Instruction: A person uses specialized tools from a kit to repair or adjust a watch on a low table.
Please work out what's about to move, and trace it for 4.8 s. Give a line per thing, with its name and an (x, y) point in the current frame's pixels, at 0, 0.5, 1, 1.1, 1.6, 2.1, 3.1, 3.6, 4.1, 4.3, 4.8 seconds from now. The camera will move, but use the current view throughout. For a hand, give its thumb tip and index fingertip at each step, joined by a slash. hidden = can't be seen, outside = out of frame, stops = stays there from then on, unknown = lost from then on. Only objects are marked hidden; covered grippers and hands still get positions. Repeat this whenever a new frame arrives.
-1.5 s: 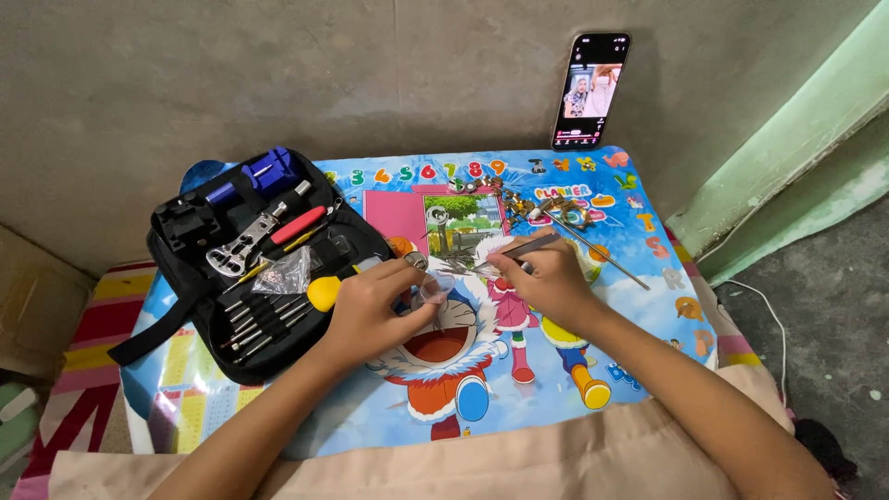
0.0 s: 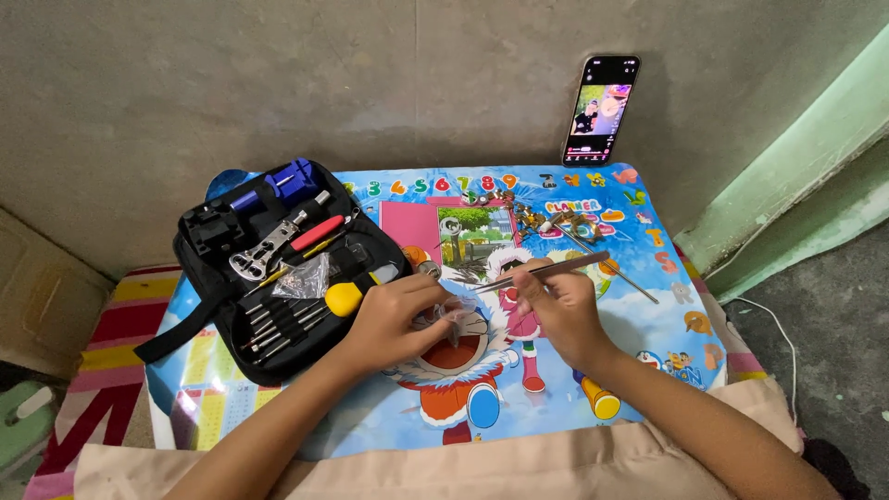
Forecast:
metal tweezers: (545, 271) (528, 269) (525, 272) (526, 270) (527, 264) (535, 257) hidden hidden hidden hidden (543, 324)
right hand: (518, 273)/(508, 296) (499, 273)/(500, 281) (497, 275)/(498, 278) (496, 273)/(491, 271) (500, 270)/(492, 275) (511, 260)/(498, 264) unknown

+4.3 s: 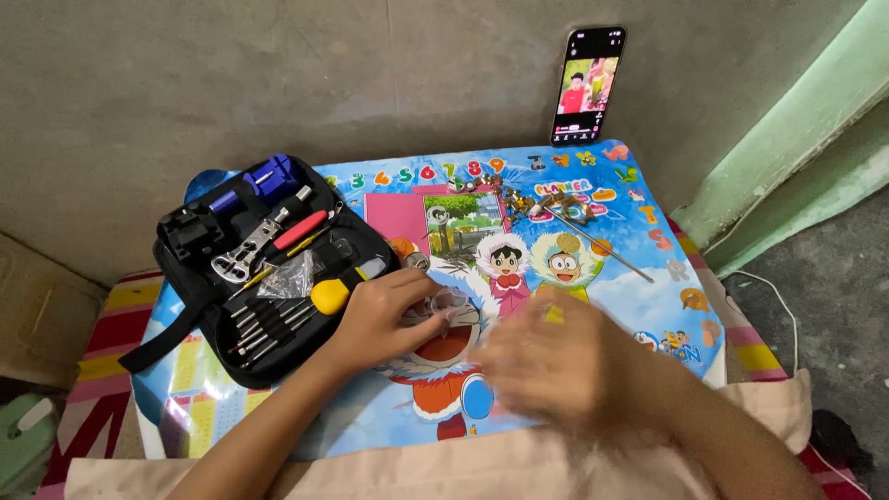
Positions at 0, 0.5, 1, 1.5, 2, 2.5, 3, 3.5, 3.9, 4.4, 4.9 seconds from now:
metal tweezers: hidden (537, 314) (526, 314) (545, 268) (527, 265) (510, 281) (519, 267) (456, 253) (603, 95) (593, 125) (625, 85)
right hand: (495, 408)/(491, 386) (511, 347)/(512, 339) (502, 338)/(496, 321) (503, 282)/(504, 289) (490, 277)/(503, 285) (477, 299)/(489, 303) (485, 255)/(496, 263) (420, 274)/(392, 233) (571, 133)/(569, 163) (590, 140)/(584, 150) (612, 90)/(595, 95)

